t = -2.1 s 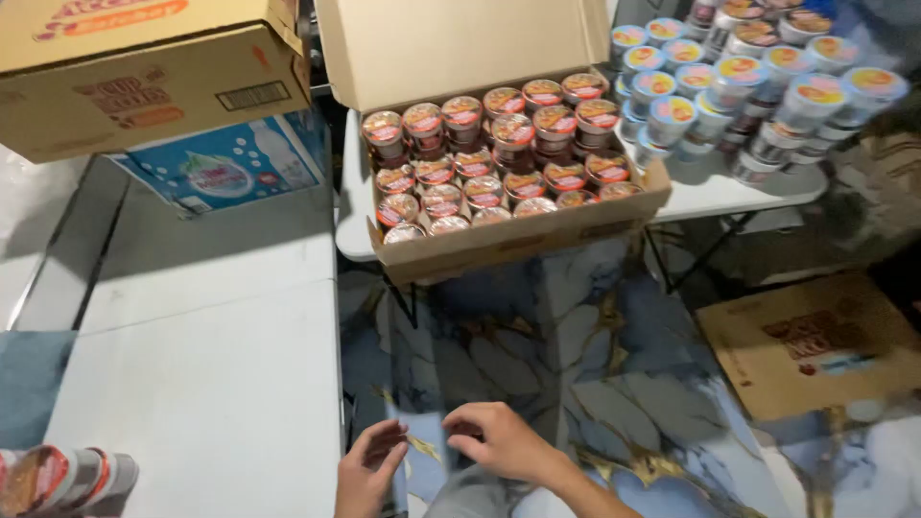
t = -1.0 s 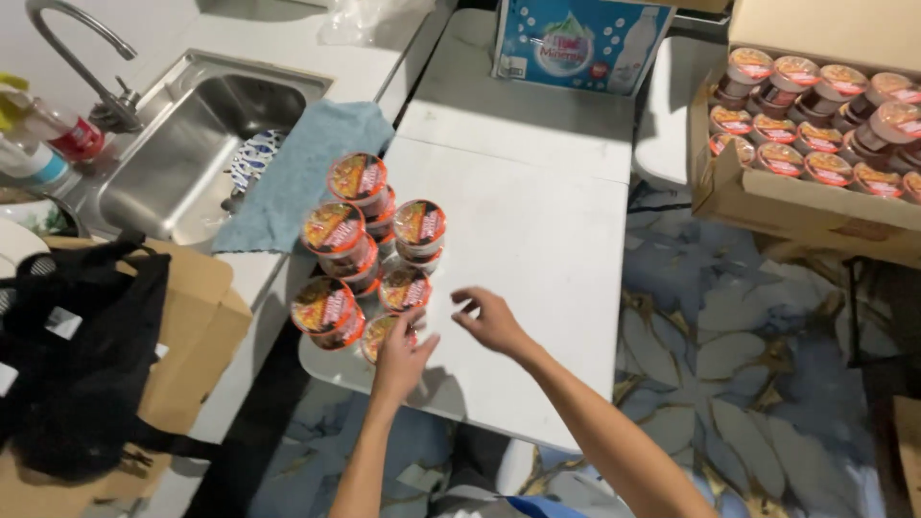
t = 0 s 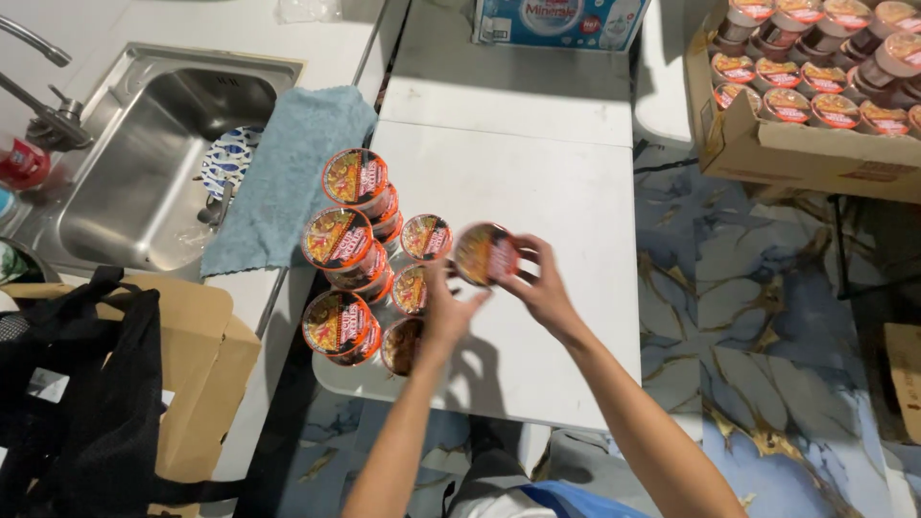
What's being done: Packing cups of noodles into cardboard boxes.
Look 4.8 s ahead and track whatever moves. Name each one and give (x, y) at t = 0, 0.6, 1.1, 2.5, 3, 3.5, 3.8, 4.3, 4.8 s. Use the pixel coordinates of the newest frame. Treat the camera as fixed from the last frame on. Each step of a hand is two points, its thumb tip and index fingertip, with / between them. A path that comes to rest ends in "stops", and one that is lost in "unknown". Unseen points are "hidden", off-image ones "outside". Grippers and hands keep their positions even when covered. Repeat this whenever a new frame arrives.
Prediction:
orange-rimmed noodle cup: (485, 255) (700, 316) outside (879, 60) (861, 47) stops
left hand: (489, 294)/(449, 251) (706, 364)/(674, 282) outside/(918, 282) (878, 73)/(870, 34) (854, 66)/(845, 27) (867, 75)/(850, 49) (911, 85)/(901, 66) (812, 200)/(830, 189) (741, 316)/(729, 319)
right hand: (499, 279)/(516, 239) (711, 337)/(736, 301) outside (911, 75)/(911, 62) (882, 73)/(888, 50) (880, 102)/(865, 91) (914, 95)/(894, 88) (835, 202)/(816, 205) (833, 305)/(814, 301)

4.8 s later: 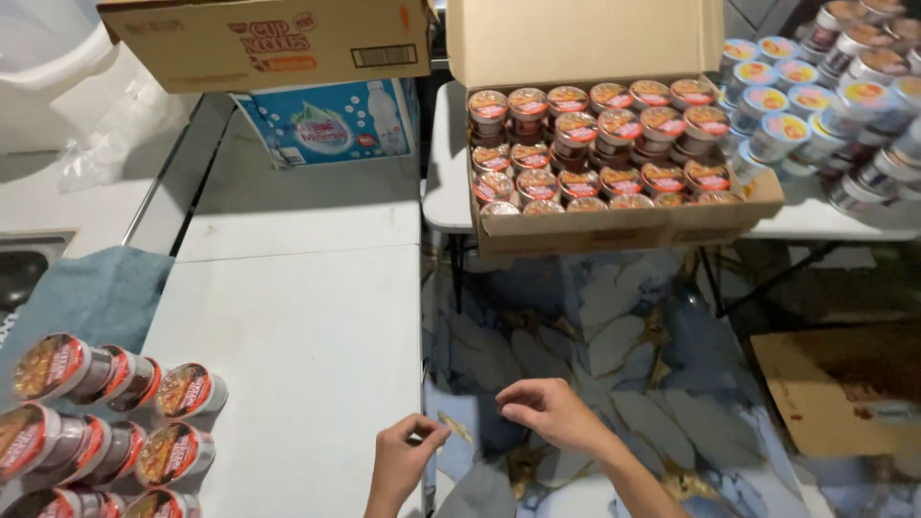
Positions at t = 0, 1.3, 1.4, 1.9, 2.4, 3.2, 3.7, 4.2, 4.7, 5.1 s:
orange-rimmed noodle cup: (158, 507) (158, 507) (158, 507) outside outside outside (566, 305) (536, 177) (533, 134) (534, 131)
left hand: (445, 430)/(439, 434) outside outside outside/(121, 511) outside/(239, 491) outside/(621, 481) (552, 333)/(550, 256) (530, 194)/(521, 138) (537, 146)/(521, 116) (536, 149)/(519, 111)
right hand: (506, 409)/(499, 404) outside/(207, 507) outside/(214, 479) outside/(206, 512) outside/(288, 517) outside (579, 349)/(606, 342) (552, 205)/(564, 181) (543, 163)/(557, 137) (541, 157)/(560, 129)

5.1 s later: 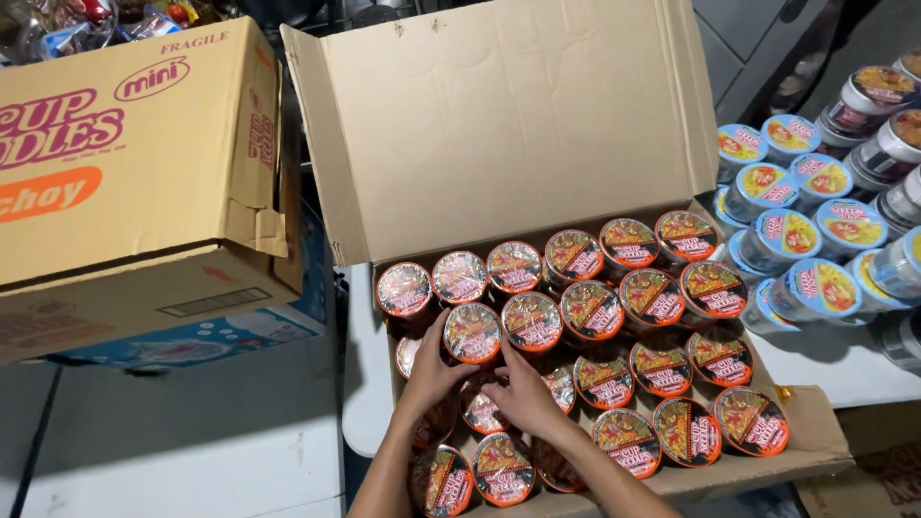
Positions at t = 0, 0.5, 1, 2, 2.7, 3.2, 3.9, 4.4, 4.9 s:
left hand: (477, 367)/(447, 308) (445, 416)/(413, 363) outside outside outside outside outside outside outside
right hand: (484, 389)/(507, 330) (486, 418)/(492, 388) outside outside outside outside outside outside outside

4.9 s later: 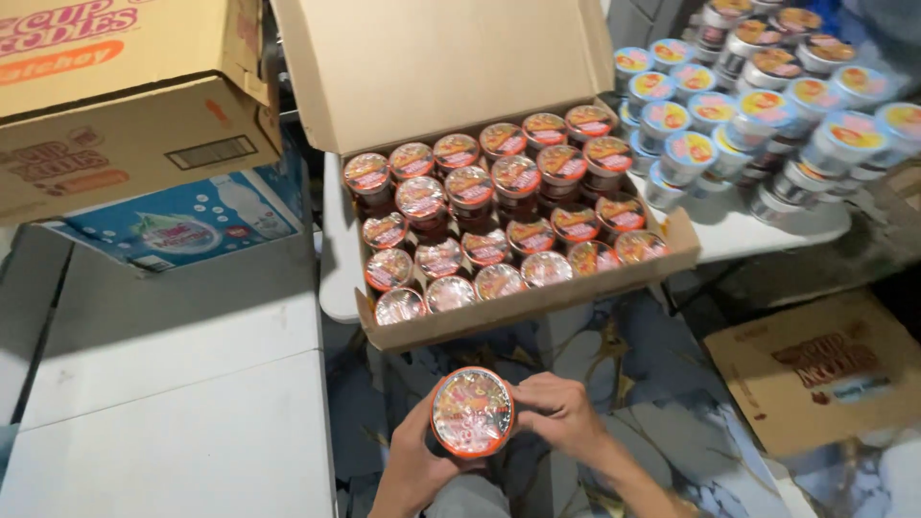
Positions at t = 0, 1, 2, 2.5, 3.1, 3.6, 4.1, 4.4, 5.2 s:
orange-rimmed noodle cup: (472, 413) (370, 209) (374, 215) stops
left hand: (488, 461)/(450, 381) (379, 228)/(355, 205) (374, 360)/(360, 349) (395, 451)/(382, 432) outside outside outside outside outside
right hand: (518, 421)/(509, 389) (430, 229)/(425, 223) (427, 301)/(416, 298) (392, 439)/(384, 438) outside outside outside outside outside

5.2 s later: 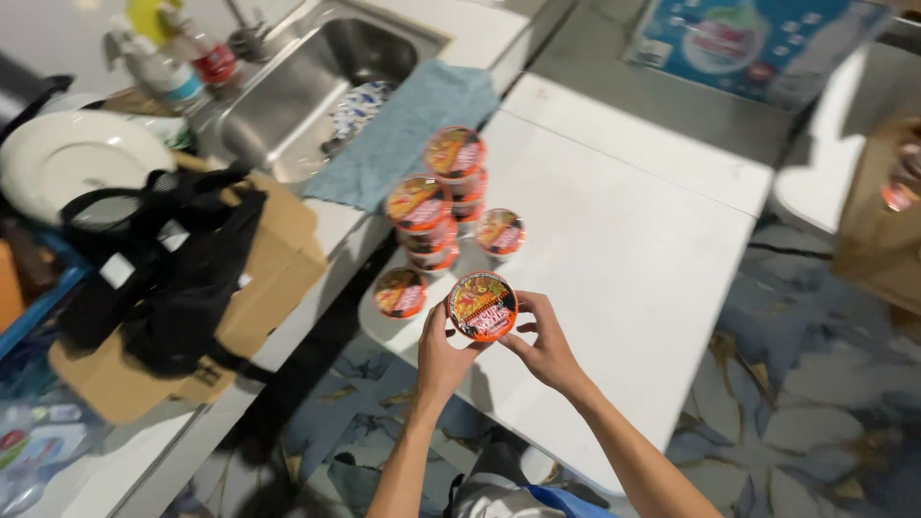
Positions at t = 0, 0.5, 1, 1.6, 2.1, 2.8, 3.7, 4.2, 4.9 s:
orange-rimmed noodle cup: (482, 307) (778, 417) outside outside outside outside outside stops
left hand: (492, 337)/(457, 291) (754, 441)/(758, 365) outside outside outside outside outside (879, 442)/(851, 460) (695, 490)/(685, 479)
right hand: (499, 338)/(510, 295) (779, 470)/(811, 379) outside outside outside outside outside outside (742, 426)/(733, 413)

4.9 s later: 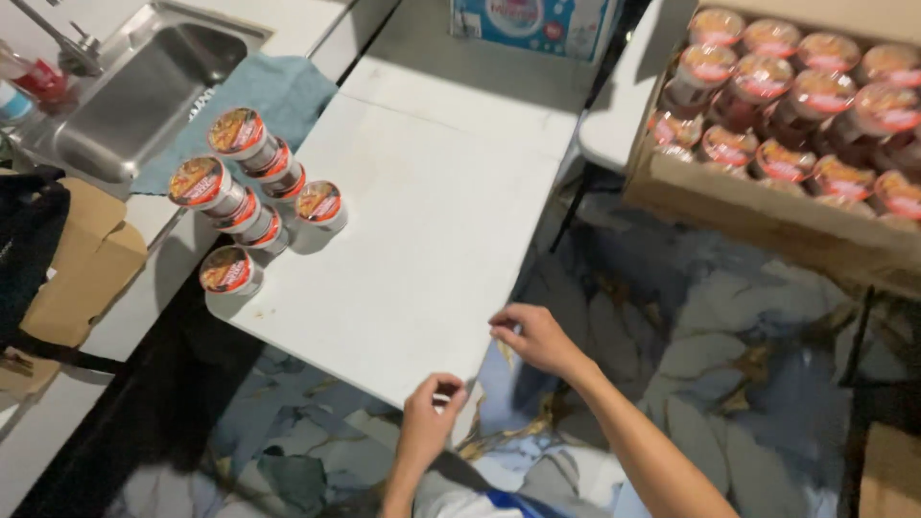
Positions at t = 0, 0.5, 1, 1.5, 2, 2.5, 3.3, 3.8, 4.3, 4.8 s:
orange-rimmed noodle cup: (319, 204) (319, 204) (334, 204) (422, 275) (675, 361) (871, 360) outside outside stops
left hand: (465, 394)/(459, 387) (330, 259)/(304, 237) (342, 248)/(316, 211) (428, 305)/(404, 247) (654, 394)/(656, 320) (850, 397)/(867, 318) outside outside (916, 184)/(889, 145) (633, 318)/(622, 301)
right hand: (494, 331)/(493, 322) (359, 253)/(365, 233) (343, 233)/(362, 188) (421, 301)/(450, 248) (674, 398)/(714, 356) (883, 403)/(903, 373) outside outside outside (682, 322)/(675, 314)

